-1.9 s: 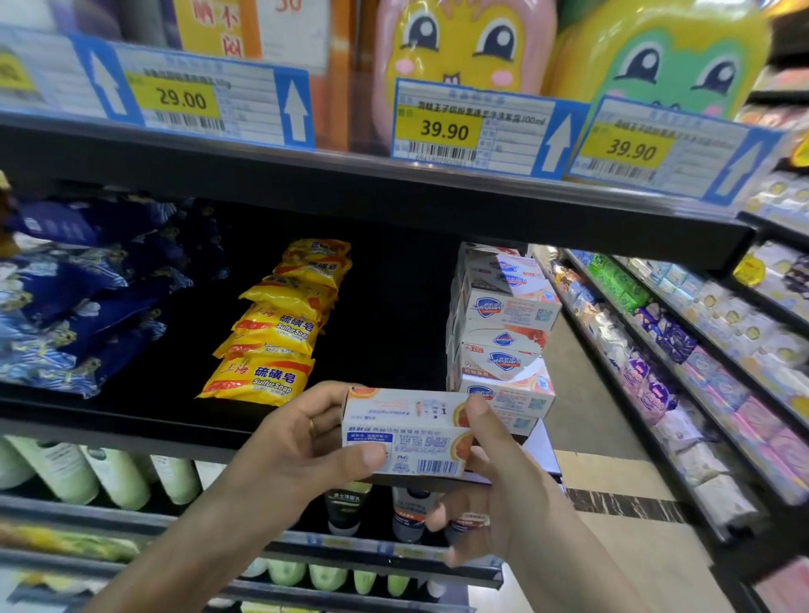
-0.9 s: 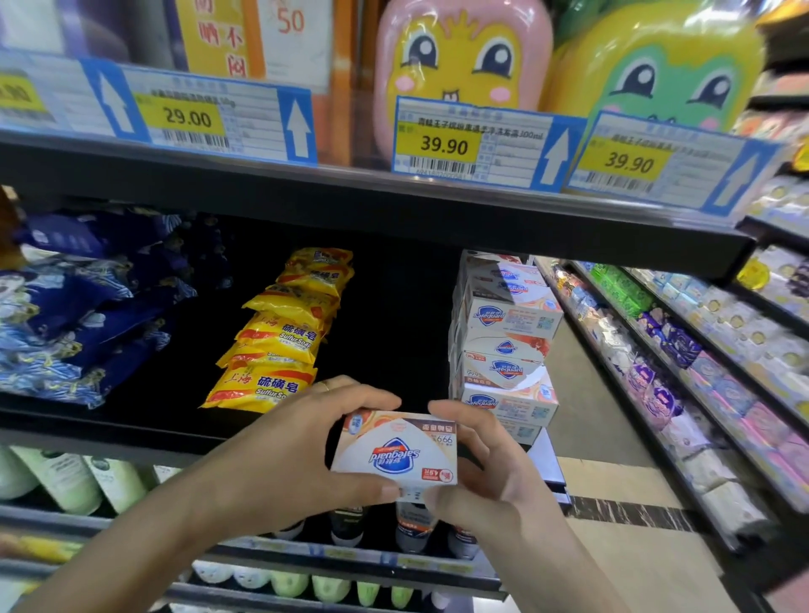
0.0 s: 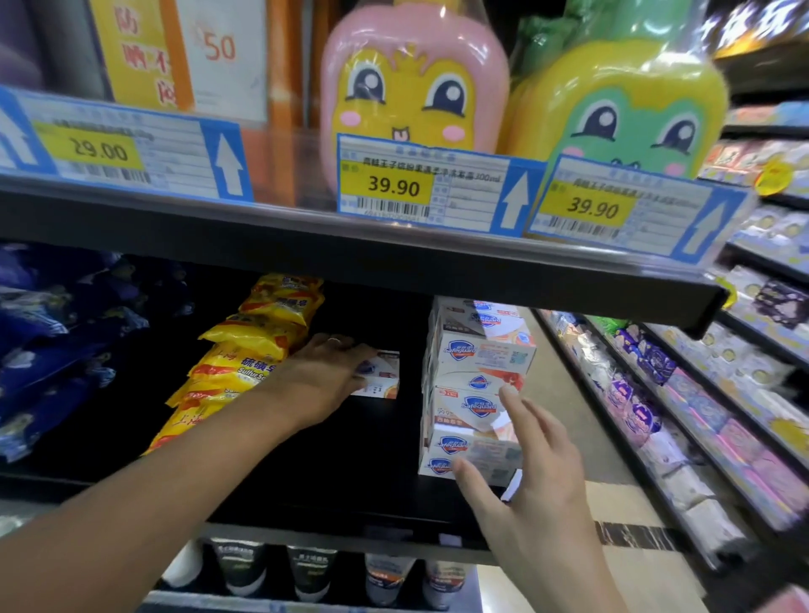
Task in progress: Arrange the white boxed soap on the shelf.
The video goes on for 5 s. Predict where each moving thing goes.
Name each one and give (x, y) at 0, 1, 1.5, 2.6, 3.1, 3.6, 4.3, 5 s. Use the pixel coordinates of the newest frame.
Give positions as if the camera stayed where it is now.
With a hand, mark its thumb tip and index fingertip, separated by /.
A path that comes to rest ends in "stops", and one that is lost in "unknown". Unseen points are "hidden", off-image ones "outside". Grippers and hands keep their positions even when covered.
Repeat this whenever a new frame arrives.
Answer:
white and orange Safeguard soap box: (375, 374) (351, 377) stops
white and orange Safeguard soap box: (475, 423) (434, 445) (397, 494) (387, 517) (379, 530) (377, 528) (356, 554) (356, 421)
left hand: (365, 372)/(377, 339) (411, 420)/(413, 438) (376, 519)/(377, 462) (348, 484)/(361, 492) (354, 531)/(372, 490) (342, 570)/(357, 505) (362, 610)/(358, 461) (355, 436)/(356, 366)
right hand: (457, 470)/(494, 393) (440, 503)/(453, 439) (439, 516)/(479, 433) (409, 590)/(417, 464) (395, 600)/(415, 459) unknown

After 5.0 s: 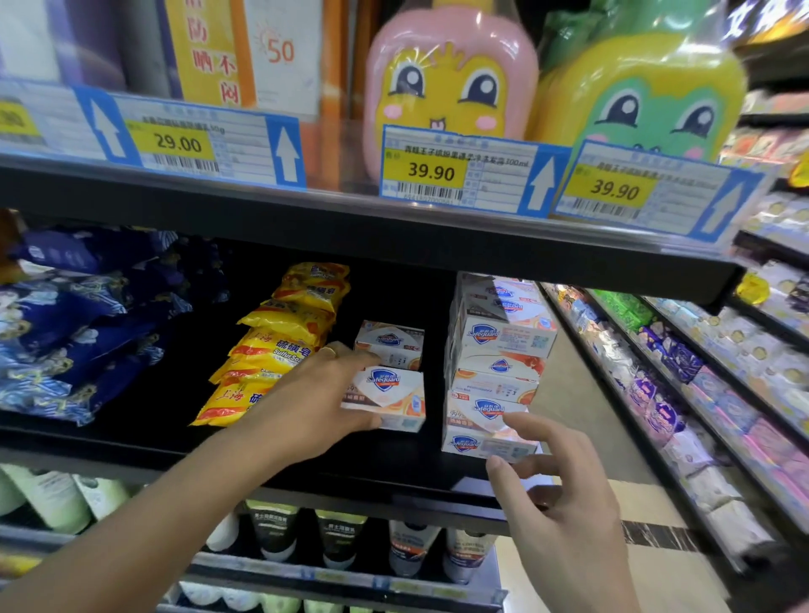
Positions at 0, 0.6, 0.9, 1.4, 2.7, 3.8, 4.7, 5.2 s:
white and orange Safeguard soap box: (384, 397) (396, 370) (397, 361) (383, 360) stops
white and orange Safeguard soap box: (489, 423) (489, 423) (489, 422) (470, 439) (425, 476) (410, 471) (404, 458) (390, 466)
left hand: (382, 413)/(382, 349) (382, 372)/(397, 337) (376, 364)/(388, 341) (393, 388)/(396, 363) (394, 486)/(389, 430) (389, 458)/(397, 453) (381, 500)/(390, 440) (387, 507)/(404, 416)
right hand: (488, 467)/(498, 427) (480, 472)/(501, 415) (489, 477)/(500, 435) (477, 476)/(494, 417) (448, 441)/(432, 443) (435, 535)/(441, 444) (435, 469)/(423, 450) (424, 515)/(433, 432)

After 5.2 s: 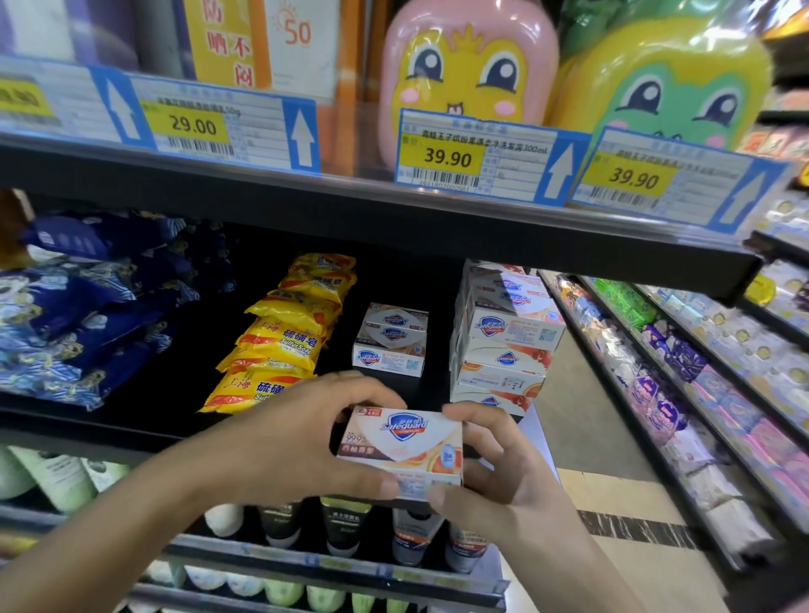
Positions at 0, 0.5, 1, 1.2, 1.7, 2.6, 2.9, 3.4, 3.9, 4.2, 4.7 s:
white and orange Safeguard soap box: (402, 451) (407, 328) (409, 308) (410, 308) (403, 305) stops
white and orange Safeguard soap box: (514, 315) (514, 315) (514, 315) (514, 315) (514, 315) (449, 401) (434, 421) (436, 431) (434, 437) (426, 443) (426, 452)
left hand: (396, 494)/(412, 406) (403, 339)/(407, 288) (398, 314)/(408, 290) (397, 310)/(406, 285) (405, 437)/(420, 406) (403, 362)/(414, 382) (406, 423)/(401, 395) (407, 456)/(401, 402) (347, 439)/(372, 387) (406, 414)/(410, 429) (405, 445)/(417, 430)
right hand: (432, 503)/(441, 422) (443, 468)/(450, 447) (442, 468)/(448, 448) (443, 467)/(451, 448) (497, 402)/(524, 382) (443, 445)/(463, 380) (426, 475)/(481, 378) (462, 412)/(439, 423) (462, 460)/(456, 408) (452, 493)/(454, 422) (437, 506)/(467, 385)

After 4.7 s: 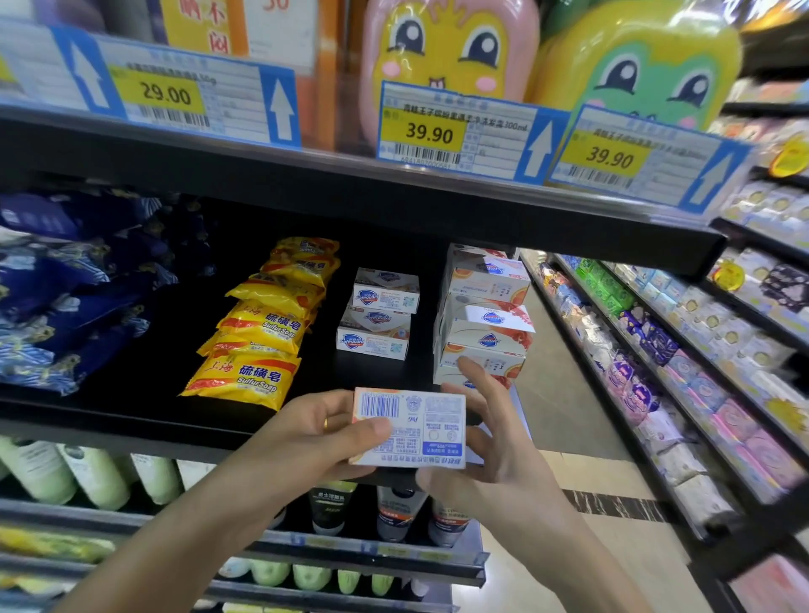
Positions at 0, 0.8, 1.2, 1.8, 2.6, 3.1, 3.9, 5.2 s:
white and orange Safeguard soap box: (408, 428) (409, 422) (400, 425) (385, 355) (386, 313) stops
white and red Safeguard soap box: (488, 327) (488, 327) (488, 327) (488, 327) (488, 327) (488, 327) (467, 350) (430, 407)
left hand: (389, 423)/(400, 409) (385, 461)/(393, 402) (397, 466)/(388, 373) (386, 385)/(384, 310) (376, 313)/(377, 290) (391, 392)/(405, 368) (375, 371)/(384, 374) (397, 434)/(399, 364)
right hand: (419, 479)/(449, 365) (432, 412)/(414, 415) (423, 465)/(436, 395) (454, 449)/(440, 392) (447, 454)/(426, 426) (489, 396)/(495, 381) (475, 384)/(477, 332) (446, 407)/(429, 400)

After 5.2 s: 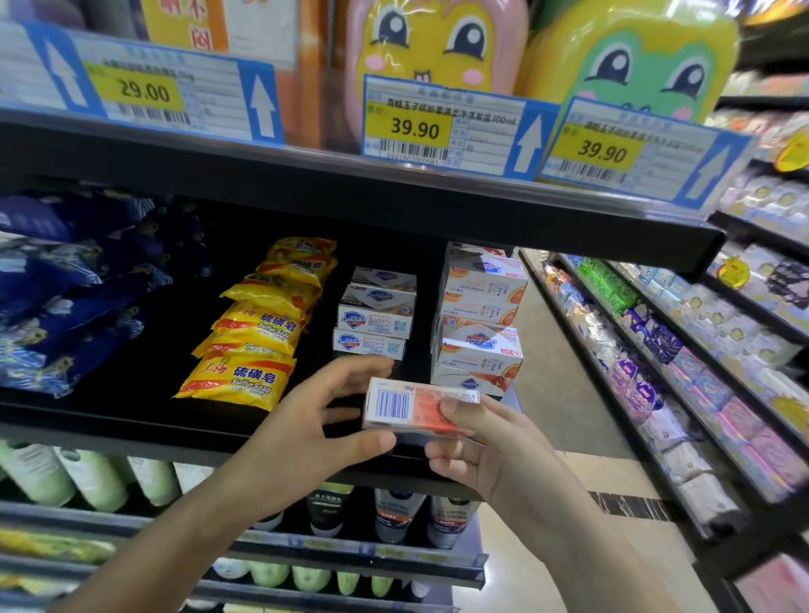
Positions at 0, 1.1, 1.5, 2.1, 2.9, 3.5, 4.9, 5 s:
white and red Safeguard soap box: (421, 409) (404, 416) (401, 403) (400, 420) (372, 382) (377, 359) (367, 343) (367, 343)
white and orange Safeguard soap box: (478, 351) (478, 351) (478, 351) (478, 351) (478, 351) (478, 351) (472, 351) (456, 358)
left hand: (390, 436)/(392, 365) (388, 411)/(401, 392) (383, 435)/(385, 386) (392, 471)/(389, 374) (368, 395)/(380, 347) (363, 363)/(374, 332) (363, 414)/(376, 403) (371, 389)/(377, 388)
right hand: (440, 408)/(424, 401) (422, 468)/(431, 389) (446, 381)/(421, 397) (436, 442)/(420, 398) (446, 446)/(437, 418) (441, 449)/(429, 430) (487, 383)/(475, 348) (472, 393)/(459, 357)

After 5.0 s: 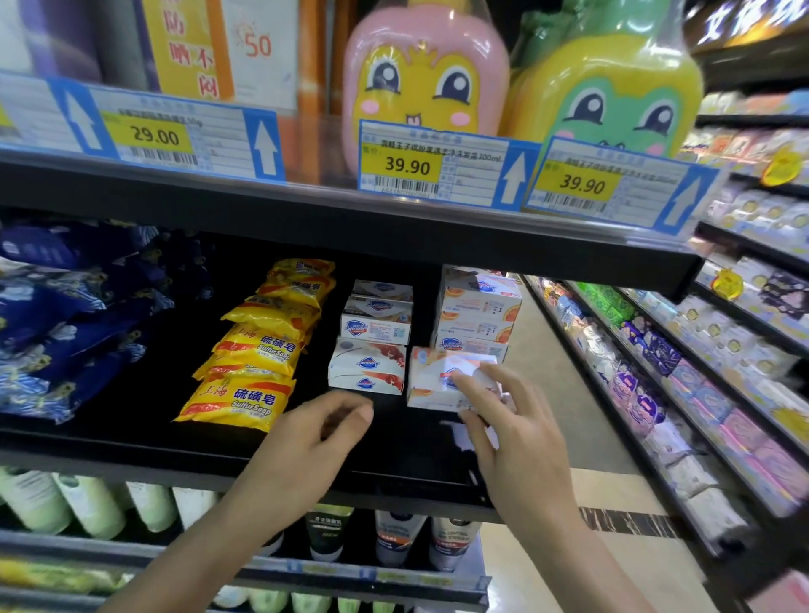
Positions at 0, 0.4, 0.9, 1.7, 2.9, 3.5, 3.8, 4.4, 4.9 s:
white and orange Safeguard soap box: (453, 379) (413, 416) (405, 408) (411, 422) (407, 435) (404, 432) (395, 429) (391, 423) (386, 415)
left hand: (370, 409)/(376, 408) (386, 412)/(388, 410) (378, 437)/(372, 391) (336, 418)/(352, 394) (369, 468)/(375, 418) (384, 428)/(376, 373) (368, 398)/(372, 413) (371, 405)/(355, 375) (383, 444)/(384, 361)
right hand: (470, 411)/(456, 376) (436, 452)/(420, 418) (460, 398)/(446, 401) (433, 461)/(440, 407) (439, 411)/(423, 411) (438, 430)/(432, 404) (423, 455)/(434, 397) (415, 472)/(428, 401) (414, 455)/(437, 380)

